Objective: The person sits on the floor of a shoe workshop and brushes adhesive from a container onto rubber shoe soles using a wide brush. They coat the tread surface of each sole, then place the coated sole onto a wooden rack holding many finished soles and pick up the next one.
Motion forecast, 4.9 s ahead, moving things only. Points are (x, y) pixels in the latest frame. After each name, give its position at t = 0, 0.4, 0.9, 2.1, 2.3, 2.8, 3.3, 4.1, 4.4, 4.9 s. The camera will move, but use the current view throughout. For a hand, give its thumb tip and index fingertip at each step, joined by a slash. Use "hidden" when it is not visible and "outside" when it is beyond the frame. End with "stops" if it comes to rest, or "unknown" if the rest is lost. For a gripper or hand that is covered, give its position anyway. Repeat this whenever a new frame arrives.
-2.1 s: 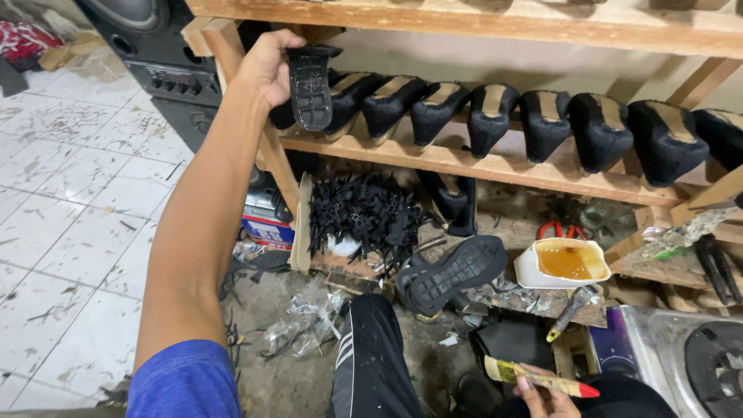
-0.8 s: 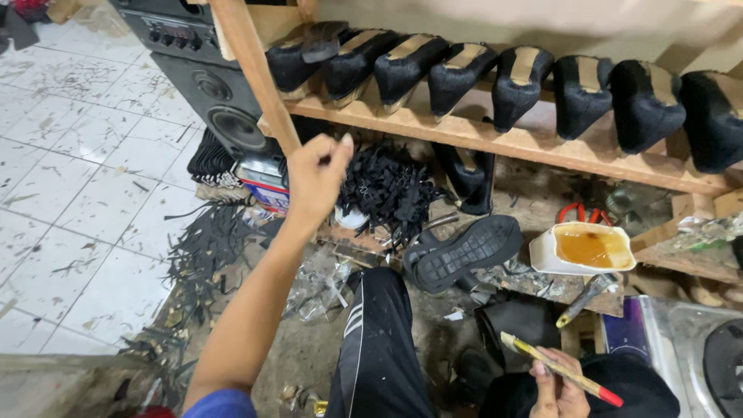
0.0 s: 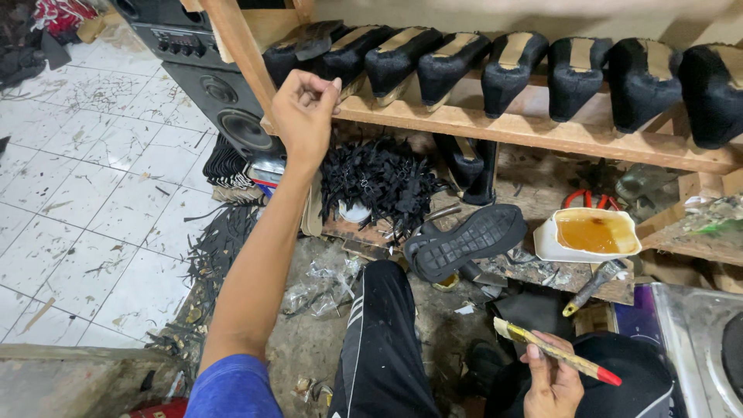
wide wooden brush with red tip: (557, 353) (554, 350) (551, 350) (548, 355) (582, 359) (544, 338) (554, 337) (555, 335) (545, 328) (556, 334)
left hand: (335, 78)/(323, 85) (317, 69)/(318, 48) (323, 66)/(309, 47) (333, 98)/(324, 104) (389, 178)/(372, 155) (345, 141)/(330, 146) (333, 87)/(316, 56) (310, 64)/(314, 91) (344, 51)/(275, 11) (308, 67)/(249, 24)
right hand: (532, 346)/(538, 335) (529, 345)/(531, 334) (528, 345)/(529, 333) (528, 346)/(538, 336) (550, 345)/(561, 335) (522, 335)/(523, 323) (532, 332)/(533, 320) (531, 331)/(533, 319) (523, 326)/(525, 314) (536, 331)/(537, 320)

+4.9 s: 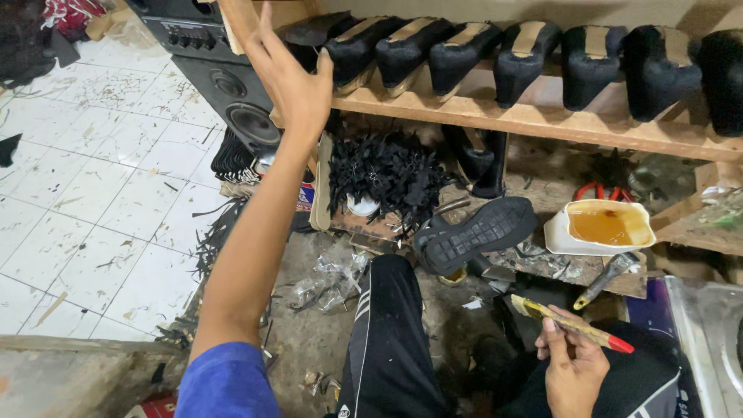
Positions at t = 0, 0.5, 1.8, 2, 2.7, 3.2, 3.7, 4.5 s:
wide wooden brush with red tip: (571, 325) (575, 334) (687, 257) (631, 227) (633, 229) (566, 324) (538, 365) outside
black rubber shoe sole: (477, 233) (477, 233) (371, 312) (383, 330) (411, 332) (483, 311) (485, 309) (496, 285)
left hand: (322, 56)/(265, 12) (418, 273)/(413, 267) (343, 259)/(403, 250) (370, 289)/(408, 273) (400, 298)/(416, 265) (468, 280)/(482, 249) (457, 286)/(477, 256) (463, 285)/(484, 250)
right hand: (550, 322)/(551, 311) (551, 324)/(557, 310) (654, 252)/(656, 255) (614, 238)/(625, 227) (618, 241)/(640, 251) (530, 310)/(535, 300) (500, 339)/(507, 318) (481, 395)/(476, 371)

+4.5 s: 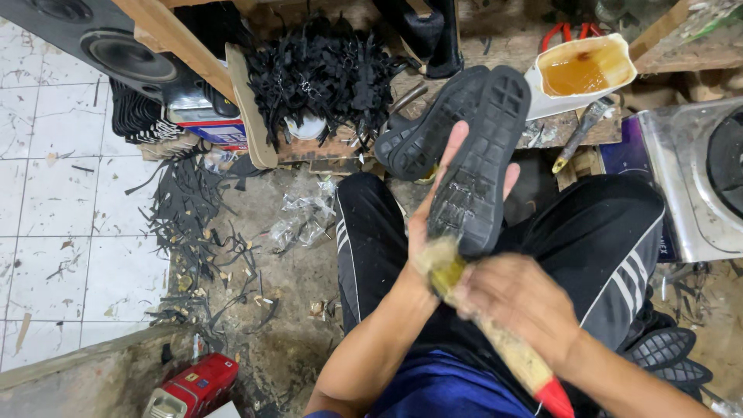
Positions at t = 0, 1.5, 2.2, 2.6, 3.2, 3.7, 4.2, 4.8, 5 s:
wide wooden brush with red tip: (493, 327) (466, 352) (510, 312) (682, 89) (633, 59) (630, 57) (546, 256) (531, 361) (551, 335)
black rubber shoe sole: (478, 165) (485, 164) (489, 140) (453, 148) (439, 167) (442, 173) (484, 188) (495, 215) (492, 226)
left hand: (449, 175)/(462, 126) (455, 151)/(480, 108) (457, 135)/(483, 100) (438, 131)/(445, 93) (409, 147)/(427, 106) (412, 162)/(436, 127) (461, 165)/(489, 131) (470, 182)/(517, 167) (469, 190)/(518, 180)
right hand: (492, 283)/(482, 262) (466, 320)/(453, 304) (498, 306)/(485, 286) (689, 100)/(694, 87) (614, 79)/(622, 76) (635, 77)/(636, 72) (510, 254)/(506, 240) (520, 316)/(509, 302) (530, 323)/(523, 300)

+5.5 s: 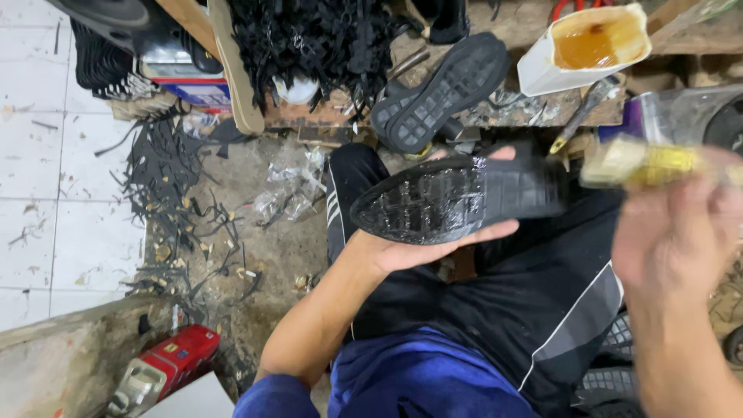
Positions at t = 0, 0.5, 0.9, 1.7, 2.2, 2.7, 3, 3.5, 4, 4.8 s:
wide wooden brush with red tip: (668, 166) (527, 205) (562, 234) (491, 285) (697, 77) (608, 31) (655, 29) (535, 222) (531, 253) (487, 329)
black rubber shoe sole: (456, 200) (416, 161) (438, 219) (453, 209) (430, 218) (439, 195) (448, 183) (456, 168) (467, 178) (472, 170)
left hand: (441, 151)/(506, 159) (381, 148)/(399, 86) (409, 181)/(435, 136) (352, 185)/(456, 144) (384, 170)/(445, 150) (387, 176)/(436, 162) (387, 166)/(450, 143) (393, 166)/(456, 128) (394, 186)/(476, 158) (379, 173)/(470, 147)
right hand: (658, 199)/(644, 173) (553, 218)/(515, 197) (518, 209)/(533, 194) (462, 272)/(461, 240) (643, 68)/(638, 67) (594, 46)/(608, 41) (623, 51)/(642, 60) (499, 213)/(503, 190) (485, 225)/(497, 209) (471, 299)/(468, 287)

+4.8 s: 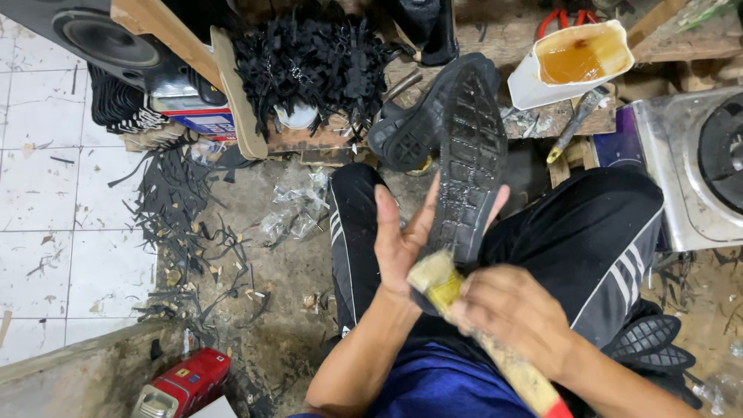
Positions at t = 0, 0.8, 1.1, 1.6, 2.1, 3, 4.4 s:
wide wooden brush with red tip: (490, 343) (577, 276) (594, 233) (506, 345) (612, 44) (536, 226) (501, 335)
black rubber shoe sole: (467, 186) (458, 214) (462, 216) (447, 209) (428, 212) (464, 162) (475, 179)
left hand: (377, 193)/(464, 164) (363, 179)/(470, 181) (372, 177)/(477, 181) (374, 170)/(464, 170) (388, 196)/(425, 180) (389, 175)/(457, 134) (384, 178)/(476, 157)
right hand: (473, 313)/(468, 301) (543, 273)/(549, 238) (547, 233)/(541, 214) (514, 292)/(498, 274) (595, 59)/(614, 59) (502, 220)/(505, 201) (490, 309)/(482, 293)

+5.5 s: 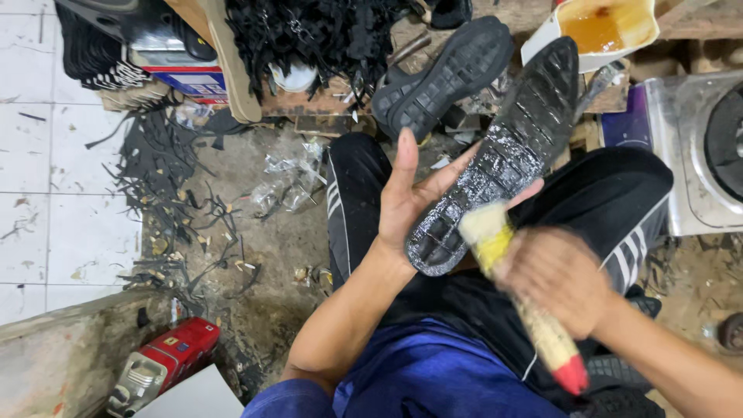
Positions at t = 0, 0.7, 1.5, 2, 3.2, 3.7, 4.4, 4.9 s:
wide wooden brush with red tip: (525, 297) (458, 354) (524, 343) (538, 238) (579, 154) (564, 154) stops
black rubber shoe sole: (496, 157) (480, 156) (462, 204) (464, 210) outside hidden hidden hidden
left hand: (397, 128)/(514, 139) (389, 133)/(488, 129) (372, 160)/(482, 172) (376, 161)/(484, 169) outside unknown
right hand: (515, 302)/(506, 280) (457, 322)/(452, 316) (531, 316)/(522, 302) (545, 226)/(537, 213) (555, 156)/(554, 145) (543, 157)/(540, 147) (534, 156)/(532, 145) (539, 154)/(538, 144)

